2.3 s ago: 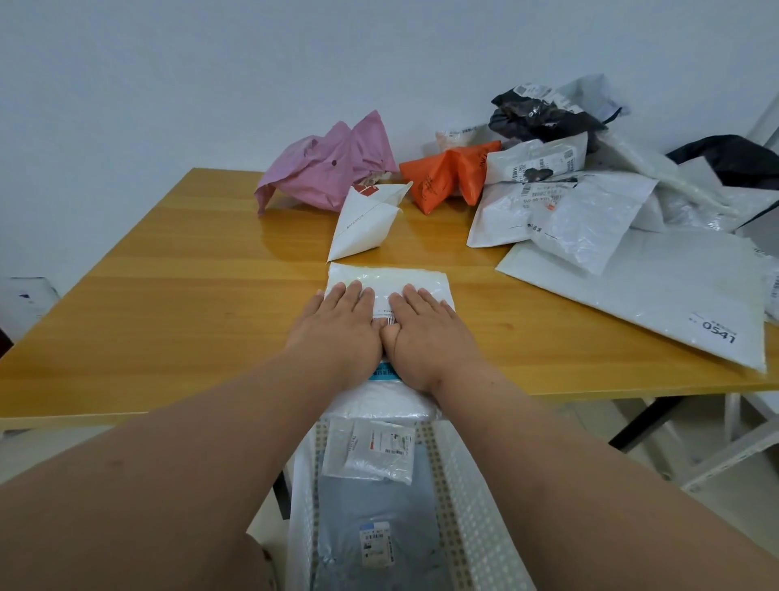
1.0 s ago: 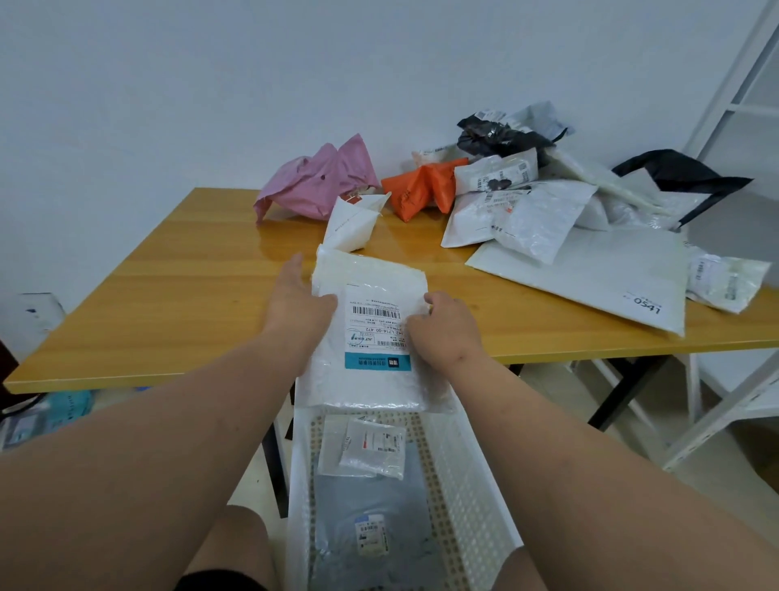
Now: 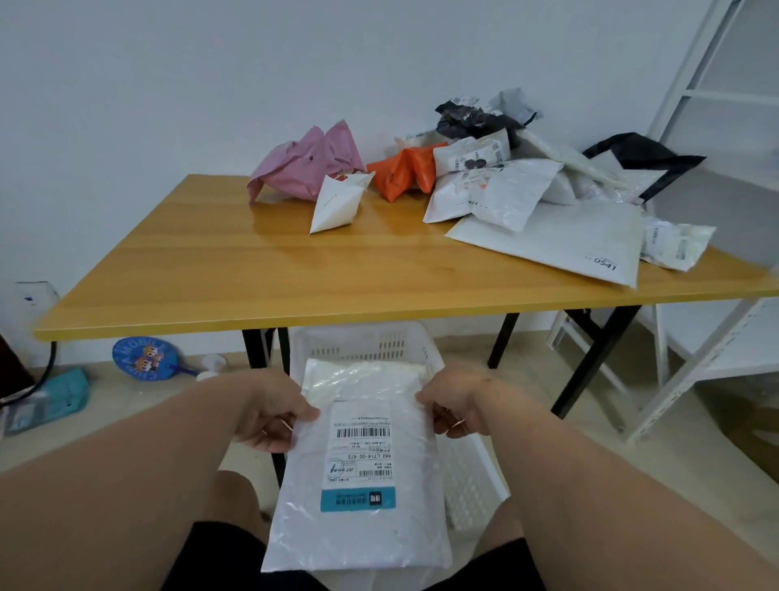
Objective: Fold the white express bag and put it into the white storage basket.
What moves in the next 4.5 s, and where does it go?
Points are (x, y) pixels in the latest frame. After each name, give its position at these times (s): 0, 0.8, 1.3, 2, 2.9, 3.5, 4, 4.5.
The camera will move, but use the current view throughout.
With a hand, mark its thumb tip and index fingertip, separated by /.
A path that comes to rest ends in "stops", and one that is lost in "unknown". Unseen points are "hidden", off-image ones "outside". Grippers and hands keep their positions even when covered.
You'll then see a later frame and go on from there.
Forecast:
small white bubble mailer with teal label: (362, 461) (366, 463) (355, 427) (342, 425) stops
white express bag with black print and orange mark: (491, 193) (491, 193) (491, 193) (491, 193) (491, 193) (491, 193) (491, 193) (461, 219)
large white bubble mailer marked 0541: (562, 239) (562, 239) (562, 239) (562, 239) (562, 239) (563, 230) (553, 256) (553, 251)
left hand: (313, 420)/(310, 423) (327, 425)/(327, 430) (331, 400)/(331, 398) (361, 371)/(352, 359) (398, 248)/(395, 245) (420, 244)/(417, 239) (408, 252)/(405, 240) (411, 271)/(414, 254)
right hand: (423, 401)/(423, 407) (393, 419)/(390, 423) (374, 383)/(374, 388) (365, 375)/(375, 383) (446, 260)/(439, 260) (458, 250)/(476, 241) (449, 266)/(452, 258) (452, 271)/(455, 267)

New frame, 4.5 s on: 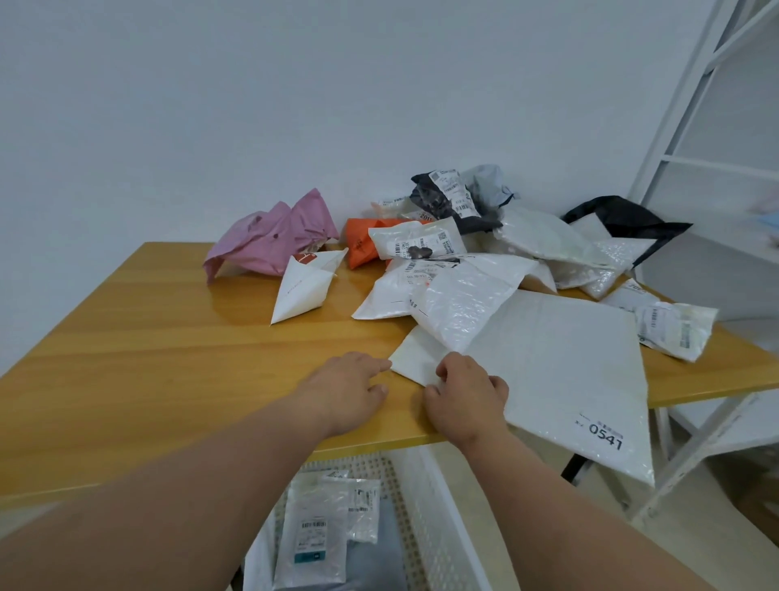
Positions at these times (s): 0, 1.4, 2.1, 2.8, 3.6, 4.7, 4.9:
white express bag with black print and orange mark: (444, 292) (402, 335) (354, 361) (357, 365) (357, 368) (350, 382) (350, 384)
left hand: (385, 383)/(389, 356) (359, 343)/(312, 322) (261, 372)/(275, 316) (338, 400)/(325, 349) (340, 407)/(328, 359) (338, 371)/(319, 330) (341, 374)/(323, 334)
right hand: (433, 381)/(437, 373) (479, 354)/(474, 341) (454, 365)/(459, 342) (367, 381)/(373, 346) (366, 390)/(372, 358) (352, 367)/(360, 322) (351, 369)/(360, 335)

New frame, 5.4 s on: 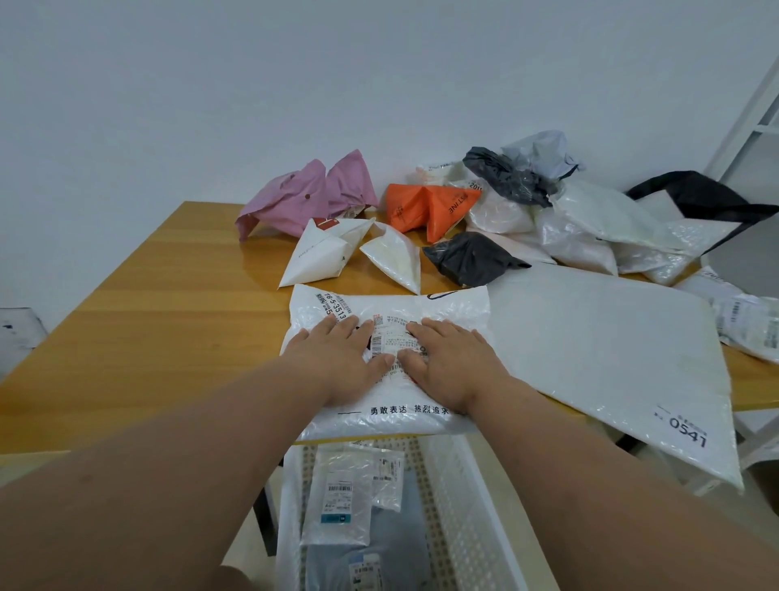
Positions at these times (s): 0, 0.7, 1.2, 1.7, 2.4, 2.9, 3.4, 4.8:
white express bag with black print and orange mark: (389, 361) (391, 361) (390, 360) (389, 364) (394, 364) (392, 363) (396, 364) (368, 376)
left hand: (390, 351)/(371, 315) (399, 333)/(381, 301) (396, 336)/(381, 310) (388, 350)/(379, 313) (387, 361)/(379, 322) (380, 361)/(361, 314) (392, 390)/(365, 338) (354, 378)/(327, 351)
right hand: (403, 347)/(407, 319) (399, 340)/(414, 309) (398, 342)/(413, 314) (393, 356)/(398, 319) (391, 371)/(401, 328) (391, 368)/(402, 334) (400, 393)/(413, 346) (389, 398)/(398, 379)

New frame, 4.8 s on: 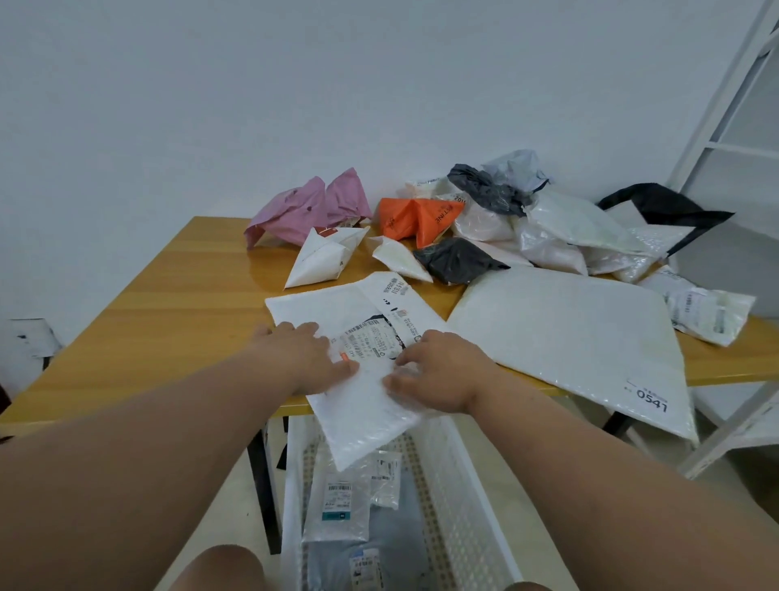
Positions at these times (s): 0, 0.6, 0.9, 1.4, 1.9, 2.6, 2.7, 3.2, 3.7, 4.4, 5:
left hand: (353, 359)/(329, 340) (369, 361)/(357, 326) (371, 363)/(357, 326) (367, 335)/(356, 308) (367, 337)/(357, 311) (357, 312)/(352, 307) (358, 316)/(355, 305) (360, 318)/(352, 295) (360, 318)/(355, 296) (363, 315)/(355, 298) (366, 336)/(357, 310)
right hand: (384, 371)/(391, 360) (388, 376)/(392, 336) (382, 369)/(391, 342) (372, 344)/(386, 315) (368, 343)/(383, 321) (376, 321)/(383, 308) (375, 323)/(383, 304) (371, 316)/(383, 302) (372, 318)/(382, 305) (370, 313)/(380, 299) (373, 343)/(383, 317)

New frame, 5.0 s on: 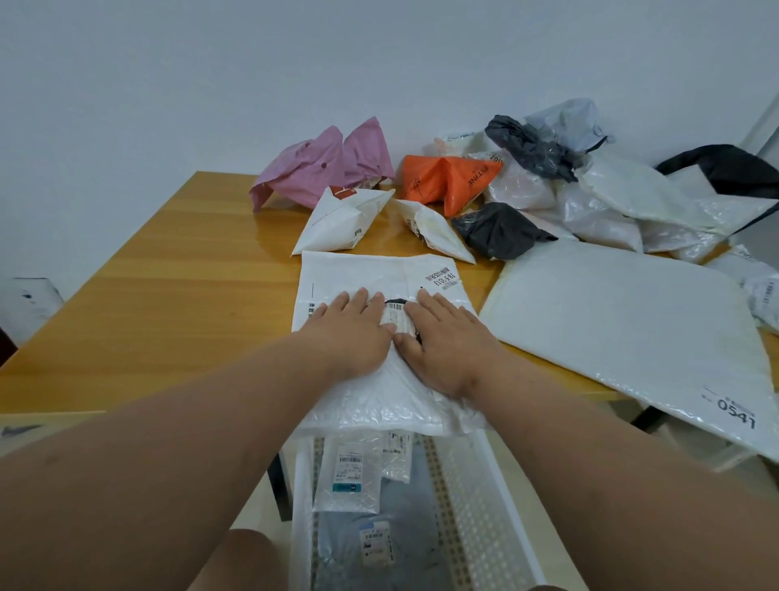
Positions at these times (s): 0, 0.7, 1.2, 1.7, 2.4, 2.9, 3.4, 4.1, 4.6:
white express bag with black print and orange mark: (385, 338) (385, 325) (385, 321) (391, 326) (390, 326) (388, 346) (395, 391) outside (378, 540)
left hand: (387, 320)/(378, 288) (388, 309)/(379, 275) (397, 358)/(378, 304) (411, 384)/(381, 309) (350, 320)/(317, 297) (316, 306)/(323, 305) (316, 332)/(316, 340) outside (363, 489)/(338, 451)
right hand: (397, 330)/(407, 297) (397, 319)/(406, 289) (399, 353)/(416, 307) (403, 366)/(422, 312) (455, 329)/(473, 324) (469, 323)/(473, 335) (490, 359)/(491, 372) outside (454, 523)/(443, 493)

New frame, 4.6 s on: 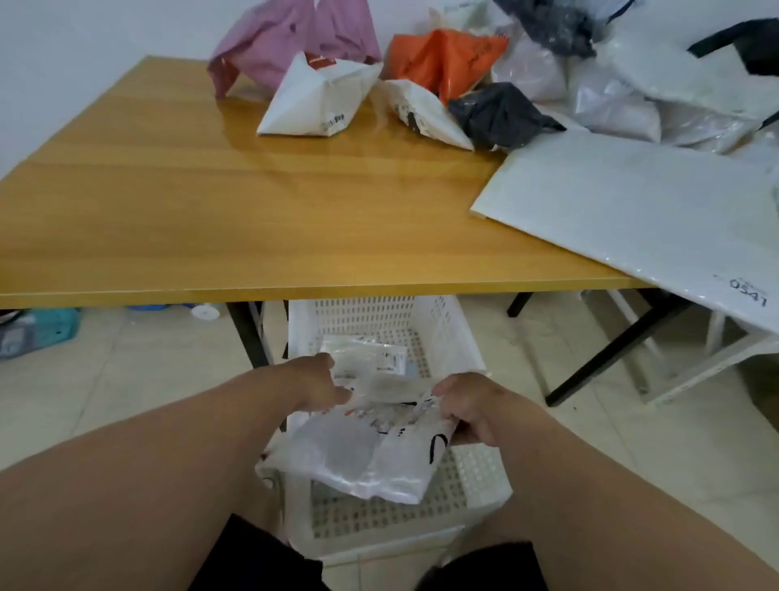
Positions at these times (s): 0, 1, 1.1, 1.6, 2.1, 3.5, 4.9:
white express bag with black print and orange mark: (369, 436) (368, 365) (368, 365) (368, 365) (368, 365) (368, 365) hidden
large white bubble mailer marked 0541: (651, 213) (651, 213) (651, 213) (651, 213) (651, 213) (607, 254) (465, 307)
left hand: (351, 387)/(326, 356) (349, 381)/(340, 356) (355, 382)/(344, 350) (368, 358)/(357, 330) (440, 325)/(414, 329) (452, 225)/(435, 204) (394, 232)/(391, 201)
right hand: (443, 417)/(433, 393) (391, 367)/(394, 360) (386, 375)/(391, 359) (391, 357)/(394, 355) (462, 315)/(462, 323) (483, 245)/(514, 230) (433, 244)/(467, 219)

